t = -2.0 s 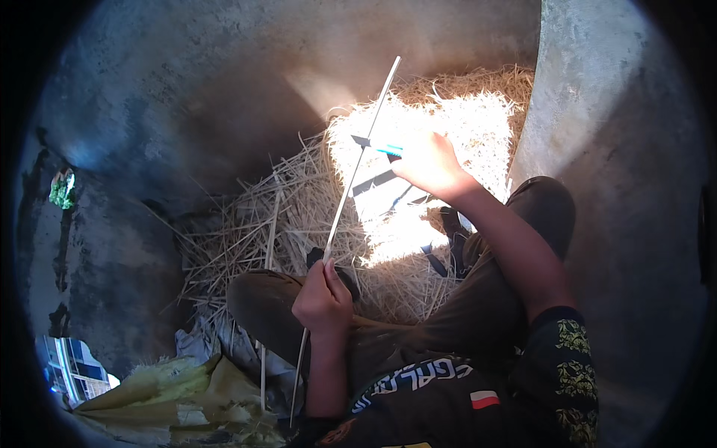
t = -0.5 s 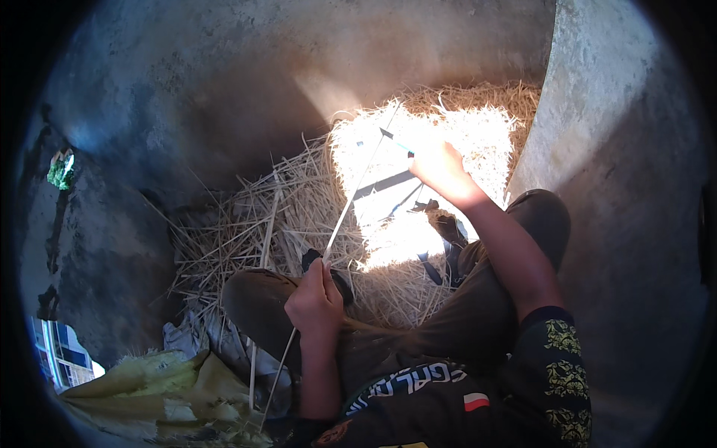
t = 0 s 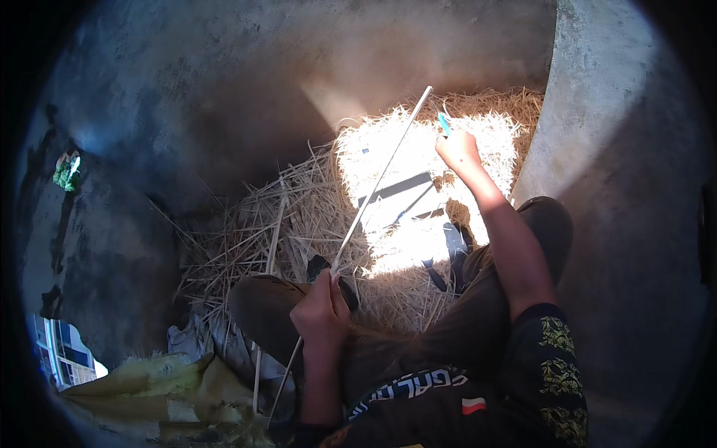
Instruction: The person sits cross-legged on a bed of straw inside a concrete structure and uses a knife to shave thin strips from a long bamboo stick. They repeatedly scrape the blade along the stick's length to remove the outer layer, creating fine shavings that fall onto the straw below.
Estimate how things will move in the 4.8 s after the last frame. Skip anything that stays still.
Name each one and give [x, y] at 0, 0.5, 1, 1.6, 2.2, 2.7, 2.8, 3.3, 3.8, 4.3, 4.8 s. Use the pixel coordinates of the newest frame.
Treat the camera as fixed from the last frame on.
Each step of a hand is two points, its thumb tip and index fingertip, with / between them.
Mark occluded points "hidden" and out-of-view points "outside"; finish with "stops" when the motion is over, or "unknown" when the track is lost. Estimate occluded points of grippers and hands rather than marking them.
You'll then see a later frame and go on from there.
long thin bamboo stick: [346, 242] [124, 215] [314, 146] [351, 154] [335, 151] [295, 170] [294, 171] [293, 173] [362, 175] [326, 164] [309, 170]
blue utility knife: [446, 129] [414, 105] [345, 101] [369, 90] [366, 106] [334, 150] [329, 154] [314, 187] [348, 131] [359, 128] [336, 156]
left hand: [334, 283]/[329, 278] [89, 231]/[94, 224] [308, 184]/[317, 182] [346, 189]/[324, 175] [327, 184]/[338, 189] [292, 185]/[308, 187] [291, 186]/[306, 191] [291, 196]/[298, 199] [341, 198]/[346, 196] [313, 206]/[316, 206] [303, 204]/[317, 212]
right hand: [443, 140]/[447, 149] [387, 117]/[401, 133] [310, 107]/[315, 117] [346, 94]/[352, 109] [342, 106]/[343, 118] [323, 155]/[338, 154] [318, 161]/[331, 161] [306, 197]/[308, 184] [339, 139]/[350, 146] [345, 132]/[356, 147] [322, 156]/[332, 167]

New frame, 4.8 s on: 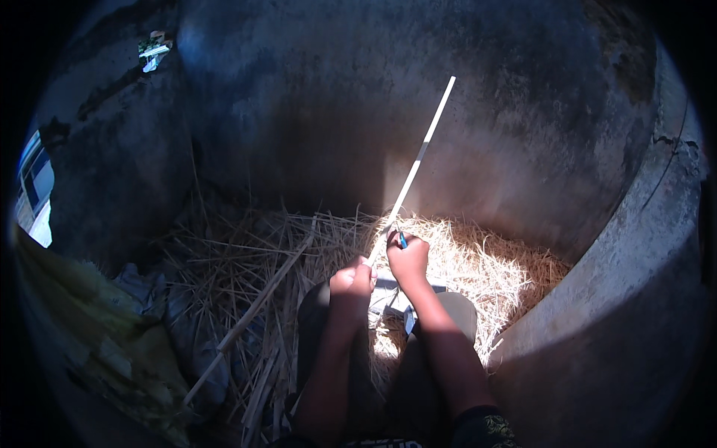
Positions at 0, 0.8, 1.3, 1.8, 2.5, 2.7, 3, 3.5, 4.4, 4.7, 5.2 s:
long thin bamboo stick: [381, 241] [434, 270] [378, 239] [371, 236] [359, 229] [365, 231] [388, 246] [400, 236] [415, 291] [406, 304] [431, 295]
blue utility knife: [403, 242] [458, 225] [415, 237] [393, 255] [406, 250] [419, 244] [412, 248] [406, 249] [491, 226] [543, 259] [516, 241]
left hand: [365, 265]/[373, 278] [410, 288]/[409, 299] [384, 271]/[373, 247] [372, 258]/[365, 255] [357, 254]/[356, 254] [358, 254]/[357, 251] [377, 264]/[382, 270] [384, 269]/[385, 267] [394, 316]/[389, 318] [350, 353]/[348, 359] [347, 363]/[343, 367]
right hand: [394, 235]/[394, 247] [447, 218]/[441, 231] [414, 231]/[418, 232] [387, 241]/[395, 248] [406, 237]/[409, 241] [417, 243]/[419, 241] [410, 250]/[414, 247] [411, 229]/[415, 242] [492, 230]/[493, 235] [533, 247]/[527, 254] [506, 221]/[497, 224]

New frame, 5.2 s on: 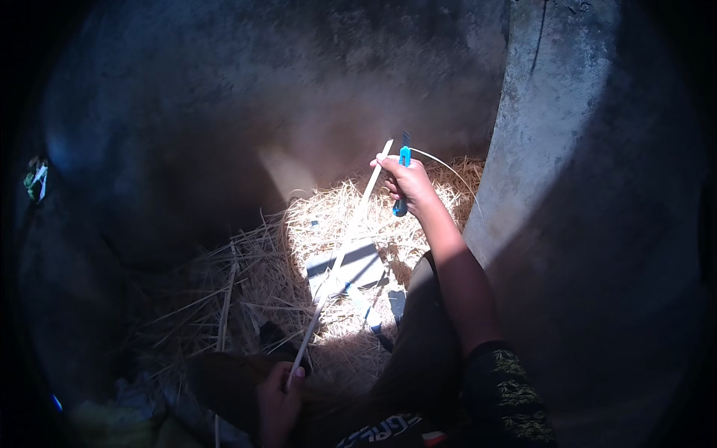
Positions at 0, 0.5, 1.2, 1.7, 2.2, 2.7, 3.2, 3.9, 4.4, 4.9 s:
long thin bamboo stick: [335, 270] [316, 249] [358, 260] [304, 284] [290, 289] [296, 294] [301, 279] [311, 271] [316, 269] [306, 251]
blue utility knife: [403, 170] [365, 188] [395, 166] [339, 210] [301, 309] [325, 226] [350, 208] [356, 201] [351, 198] [341, 210]
left hand: [298, 371]/[300, 375] [297, 353]/[306, 369] [329, 366]/[338, 383] [299, 355]/[300, 337] [289, 349]/[296, 346] [302, 356]/[304, 360] [320, 364]/[314, 360] [326, 371]/[319, 368] [299, 334]/[302, 325] [291, 300]/[298, 309]
right hand: [381, 157]/[374, 165] [358, 180]/[365, 180] [387, 163]/[393, 172] [335, 223]/[343, 211] [303, 318]/[304, 310] [320, 235]/[323, 234] [328, 203]/[329, 209] [333, 195]/[336, 200] [338, 195]/[346, 206] [328, 205]/[337, 213]

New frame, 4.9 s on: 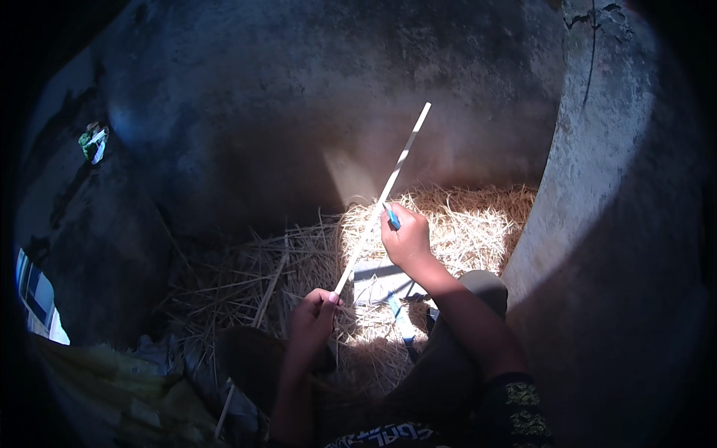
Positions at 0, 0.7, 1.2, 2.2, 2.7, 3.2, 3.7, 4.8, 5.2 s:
long thin bamboo stick: [356, 253] [356, 251] [331, 268] [368, 255] [334, 263] [369, 276] [463, 281] [387, 268] [382, 272]
blue utility knife: [394, 221] [385, 191] [471, 185] [415, 208] [352, 245] [398, 197] [485, 201] [437, 208] [441, 211]
left hand: [333, 295]/[338, 305] [332, 316]/[338, 331] [304, 368]/[311, 376] [346, 314]/[356, 326] [331, 298]/[341, 311] [357, 330]/[363, 346] [399, 377]/[403, 382] [362, 345]/[366, 357] [360, 344]/[363, 356]
right hand: [383, 214]/[390, 223] [384, 190]/[388, 192] [459, 183]/[458, 197] [399, 203]/[403, 220] [344, 238]/[355, 238] [398, 199]/[399, 199] [482, 178]/[478, 188] [414, 201]/[415, 206] [419, 203]/[413, 205]

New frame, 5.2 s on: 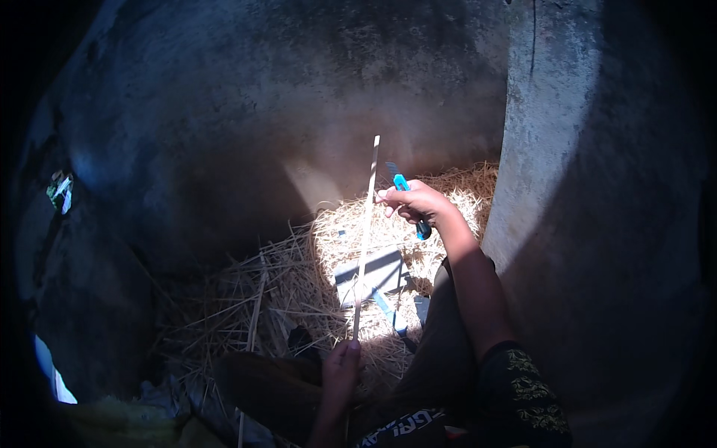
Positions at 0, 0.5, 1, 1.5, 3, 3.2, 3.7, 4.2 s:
long thin bamboo stick: [362, 269] [363, 269] [357, 271] [400, 257] [393, 247] [379, 255] [411, 249] [344, 309]
blue utility knife: [409, 199] [403, 200] [375, 220] [422, 140] [406, 155] [384, 240] [426, 140] [373, 280]
left hand: [356, 343]/[361, 354] [356, 343]/[361, 354] [352, 351]/[361, 361] [379, 374]/[379, 377] [369, 374]/[378, 384] [368, 369]/[377, 378] [378, 376]/[386, 386] [350, 341]/[344, 327]
right hand: [385, 195]/[381, 198] [380, 198]/[384, 202] [363, 219]/[371, 216] [418, 133]/[420, 144] [399, 151]/[409, 164] [383, 232]/[394, 235] [426, 144]/[432, 147] [359, 275]/[369, 272]

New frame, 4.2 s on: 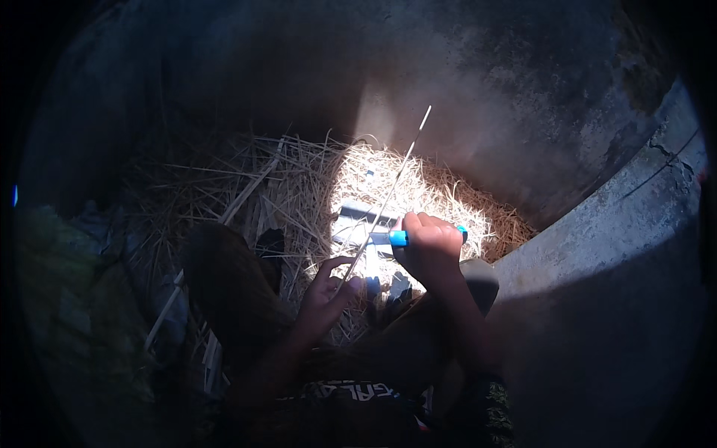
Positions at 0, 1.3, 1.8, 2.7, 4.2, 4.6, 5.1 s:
long thin bamboo stick: [363, 246] [348, 242] [353, 245] [358, 238] [365, 235] [375, 247] [363, 240]
blue utility knife: [412, 237] [382, 262] [382, 262] [373, 271] [374, 274] [391, 259] [370, 273]
left hand: [352, 281]/[349, 263] [337, 278]/[332, 278] [347, 282]/[341, 277] [336, 278]/[342, 284] [340, 285]/[349, 289] [355, 295]/[359, 295] [344, 288]/[347, 285]
right hand: [401, 224]/[414, 229] [375, 251]/[386, 256] [375, 251]/[384, 254] [369, 260]/[368, 253] [368, 262]/[372, 259] [382, 254]/[388, 253] [365, 261]/[372, 263]

